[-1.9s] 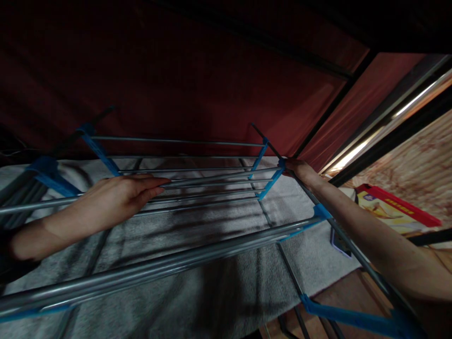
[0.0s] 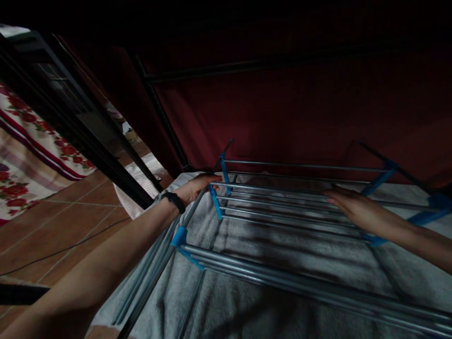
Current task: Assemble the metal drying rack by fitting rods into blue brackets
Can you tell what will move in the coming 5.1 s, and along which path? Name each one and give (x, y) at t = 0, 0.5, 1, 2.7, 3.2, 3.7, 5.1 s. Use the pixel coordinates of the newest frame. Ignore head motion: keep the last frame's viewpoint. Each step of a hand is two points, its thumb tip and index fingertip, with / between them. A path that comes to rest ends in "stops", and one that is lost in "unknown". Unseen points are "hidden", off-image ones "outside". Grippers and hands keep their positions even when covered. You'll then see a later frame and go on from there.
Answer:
right hand: (330, 201)/(318, 196) (329, 202)/(317, 197) (331, 204)/(320, 198) (214, 187)/(215, 187) (215, 189)/(215, 190) (214, 191)/(214, 189) (240, 194)/(243, 188)

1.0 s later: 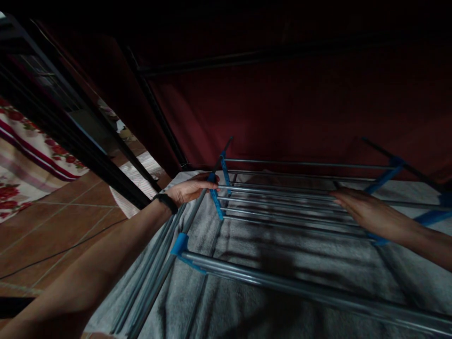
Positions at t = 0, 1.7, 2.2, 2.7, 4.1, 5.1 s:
gray metal rod: (311, 194) (310, 193) (309, 194) (306, 194) (305, 193) (294, 189)
left hand: (219, 189)/(219, 180) (217, 178)/(221, 177) (217, 177)/(222, 177) unknown
right hand: (338, 204)/(325, 197) (215, 188)/(216, 187) (217, 190)/(216, 190) (215, 191)/(215, 189) (243, 194)/(246, 188) (260, 189)/(264, 191)

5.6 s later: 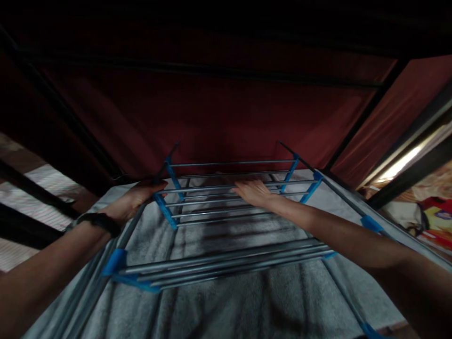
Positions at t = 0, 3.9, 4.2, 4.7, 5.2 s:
metal drying rack with blue brackets: (244, 221) (248, 223) (248, 223) (249, 227) (250, 230)
left hand: (172, 187)/(169, 181) (167, 191)/(156, 195) (167, 190)/(156, 193) (166, 192)/(158, 194) (142, 202)/(149, 213)
right hand: (234, 190)/(237, 190) (321, 187)/(320, 184) (325, 187)/(322, 185) unknown

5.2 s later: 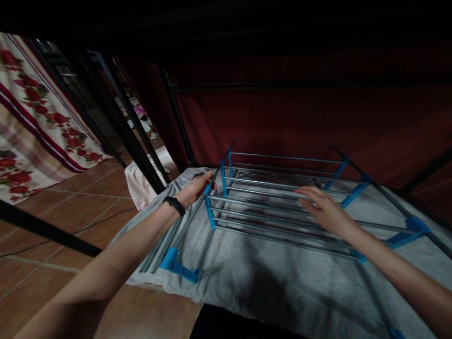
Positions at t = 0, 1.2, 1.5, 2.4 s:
left hand: (213, 173)/(215, 181) (209, 185)/(214, 193) (189, 203)/(194, 205) (167, 246)/(167, 245)
right hand: (300, 201)/(292, 194) (264, 210)/(263, 207) (272, 228)/(263, 214) (280, 282)/(269, 272)

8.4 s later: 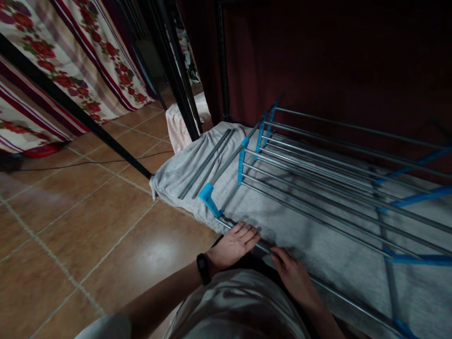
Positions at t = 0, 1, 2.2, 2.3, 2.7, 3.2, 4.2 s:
left hand: (251, 244)/(260, 238) (226, 203)/(223, 212) (225, 200)/(225, 208) (225, 200)/(225, 208) (225, 200)/(225, 208) (225, 200)/(226, 208) (228, 202)/(227, 211)

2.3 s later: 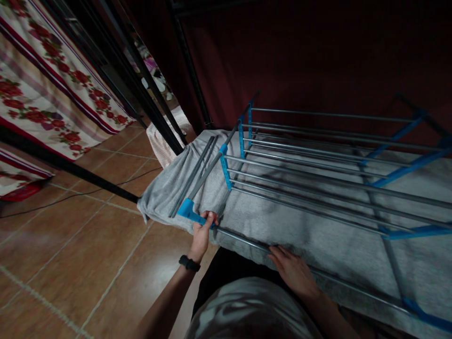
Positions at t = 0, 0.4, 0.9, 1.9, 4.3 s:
gray metal rod: (300, 266) (301, 266) (302, 267) (298, 263) (286, 255)
right hand: (272, 256)/(267, 253) (272, 256)/(267, 252) (274, 257)/(268, 251) (274, 256)/(269, 249) (280, 252)/(273, 242)

